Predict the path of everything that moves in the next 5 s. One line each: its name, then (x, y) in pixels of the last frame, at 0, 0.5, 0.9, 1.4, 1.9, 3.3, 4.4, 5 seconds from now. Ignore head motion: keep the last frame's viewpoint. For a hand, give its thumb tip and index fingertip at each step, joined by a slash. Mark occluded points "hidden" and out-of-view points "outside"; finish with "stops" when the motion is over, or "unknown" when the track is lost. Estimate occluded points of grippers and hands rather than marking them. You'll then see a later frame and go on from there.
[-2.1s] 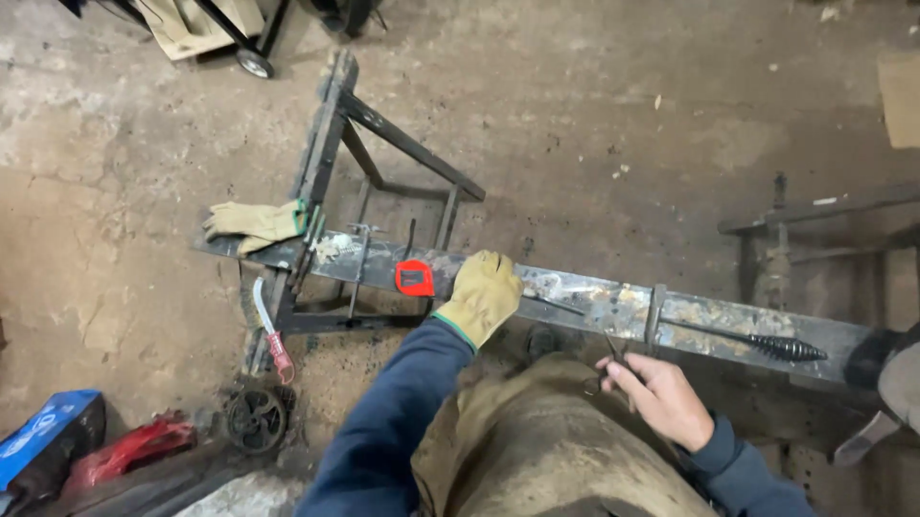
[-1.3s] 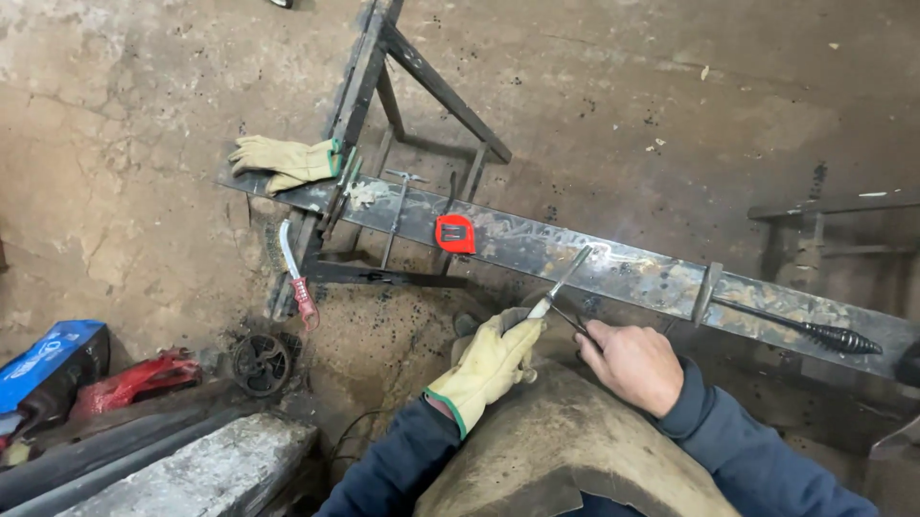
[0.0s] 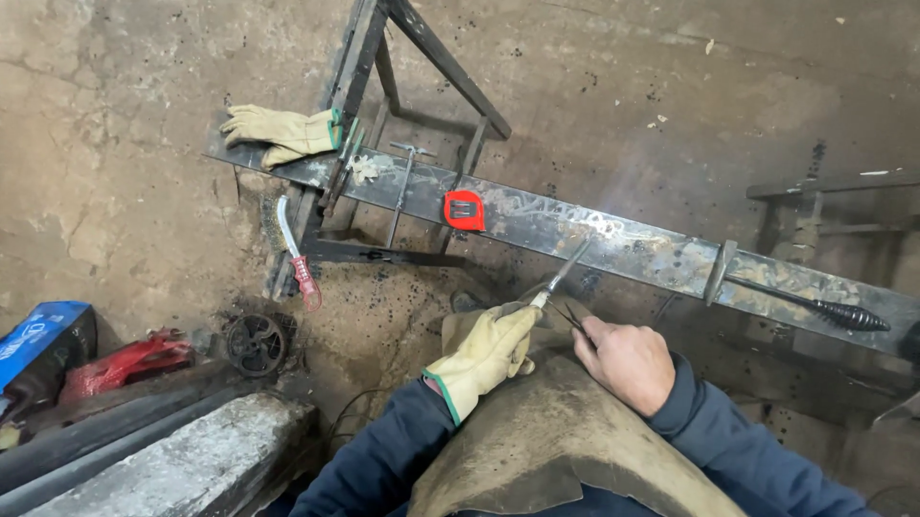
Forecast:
green-tipped metal rod: (545, 294) (547, 305) (546, 302) (545, 300) (532, 289) (528, 280) stops
dark metal scissors: (584, 332) (580, 333) (578, 329) (577, 330) (625, 279) (610, 251) stops
scrap of masking tape: (540, 300) (543, 309) (541, 307) (541, 303) (525, 294) (523, 288) (519, 289) (518, 294)
left hand: (530, 311)/(544, 323) (541, 324)/(536, 318) (541, 320)/(534, 314) (540, 325)/(528, 326) (524, 307)/(515, 307) (529, 310)/(522, 300) (504, 292)/(521, 313) (501, 295)/(526, 323)
right hand: (575, 336)/(590, 336) (576, 337)/(591, 336) (575, 337)/(594, 340) (575, 337)/(592, 339) (618, 287)/(632, 287) (537, 288)/(543, 281) (538, 299)/(542, 289) (530, 299)/(526, 277)

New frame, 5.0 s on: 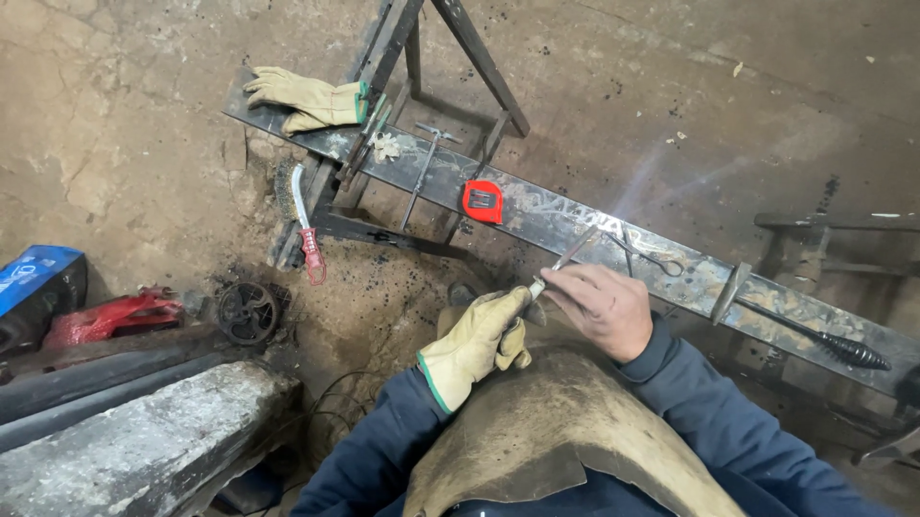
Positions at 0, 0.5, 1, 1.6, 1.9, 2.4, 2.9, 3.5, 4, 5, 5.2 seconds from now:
green-tipped metal rod: (543, 280) (542, 283) (540, 281) (563, 280) (558, 283) (600, 362) (554, 270) (602, 307) (476, 247) (353, 229) (385, 221)
scrap of masking tape: (536, 289) (535, 292) (532, 290) (546, 290) (543, 299) (568, 359) (564, 314) (560, 272) hidden hidden hidden
left hand: (519, 288)/(540, 319) (523, 301)/(535, 326) (505, 294)/(526, 332) (539, 315)/(526, 312) (526, 319)/(525, 349) (545, 378)/(522, 368) (534, 310)/(526, 303) (555, 339)/(540, 357) (474, 278)/(487, 285) (341, 271)/(341, 271) (350, 260)/(347, 256)
right hand: (547, 296)/(548, 272) (551, 295)/(555, 287) (567, 304)/(569, 295) (567, 296)/(557, 291) (559, 299)/(551, 297) (579, 339)/(559, 341) (559, 309)/(552, 295) (574, 270)/(569, 270) (573, 322)/(562, 316) (414, 206)/(406, 185) (402, 233)/(394, 223)

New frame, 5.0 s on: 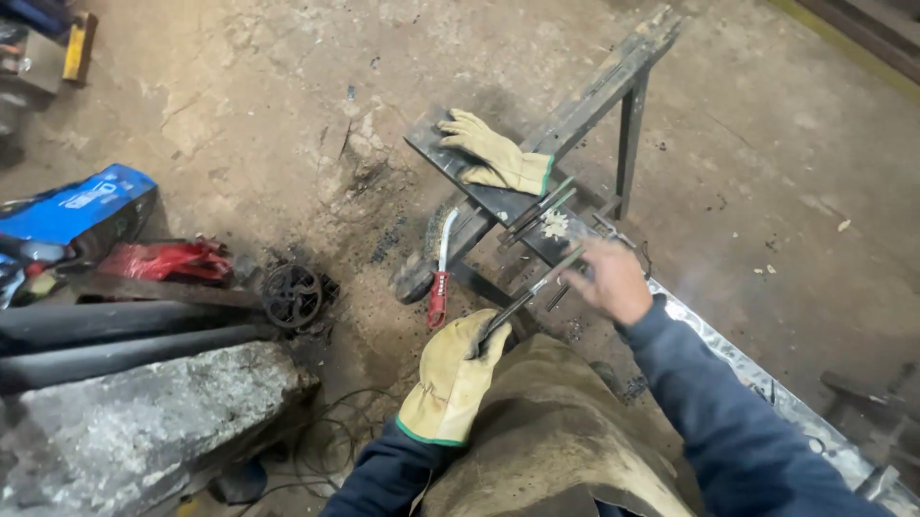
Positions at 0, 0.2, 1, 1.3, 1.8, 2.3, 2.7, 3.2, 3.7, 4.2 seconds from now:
green-tipped metal rod: (533, 290) (560, 289) (703, 358) (736, 380) (747, 386) (740, 380) stops
left hand: (509, 330)/(504, 327) (527, 324)/(521, 317) (673, 415)/(656, 392) (701, 451)/(683, 431) (705, 448)/(691, 431) (708, 438)/(688, 433) (696, 409)/(679, 421) (685, 317)/(664, 338) stops
right hand: (569, 271)/(570, 249) (564, 303)/(554, 287) (681, 364)/(671, 351) (738, 380)/(699, 367) (747, 389)/(712, 378) (735, 378)/(705, 375) (749, 363)/(715, 362) (744, 387)/(731, 362) (746, 389)/(737, 361) (748, 392)/(743, 367)

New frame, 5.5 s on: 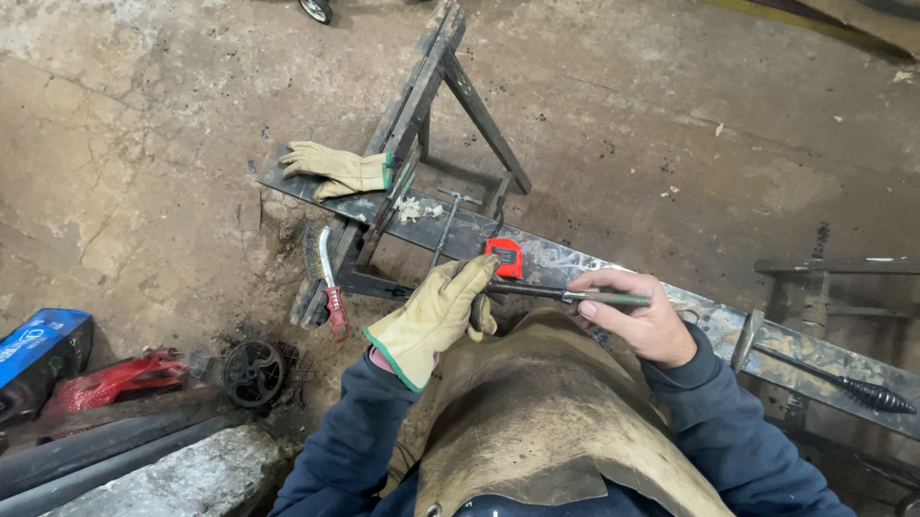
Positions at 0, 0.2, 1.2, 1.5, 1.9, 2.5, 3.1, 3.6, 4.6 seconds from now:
green-tipped metal rod: (566, 294) (565, 288) (553, 270) (550, 272) (545, 282) (552, 286) (544, 336) (443, 261) hidden
left hand: (491, 261)/(502, 282) (488, 259)/(500, 272) (479, 227)/(490, 255) (475, 220)/(476, 277) (482, 215)/(484, 255) (509, 221)/(509, 227) (486, 352)/(488, 359) (417, 306)/(419, 310) (436, 308)/(467, 326)
right hand: (585, 307)/(573, 288) (584, 300)/(579, 285) (585, 287)/(580, 271) (583, 289)/(578, 277) (573, 304)/(573, 293) (580, 300)/(570, 321) (575, 330)/(568, 329) (485, 317)/(497, 304) (497, 294)/(478, 259)

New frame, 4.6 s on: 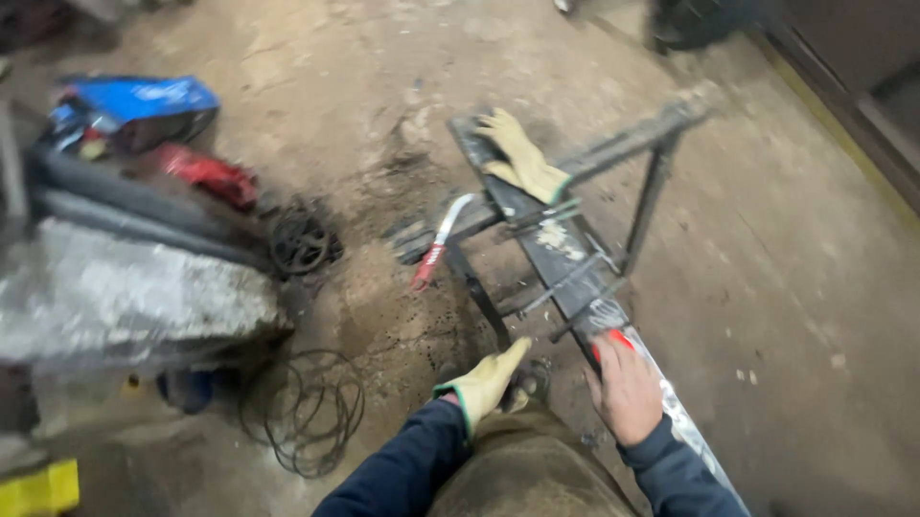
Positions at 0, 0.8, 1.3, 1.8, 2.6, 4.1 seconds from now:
left hand: (523, 339)/(531, 371) outside outside outside outside outside
right hand: (584, 371)/(598, 333) outside (475, 475)/(461, 452) unknown

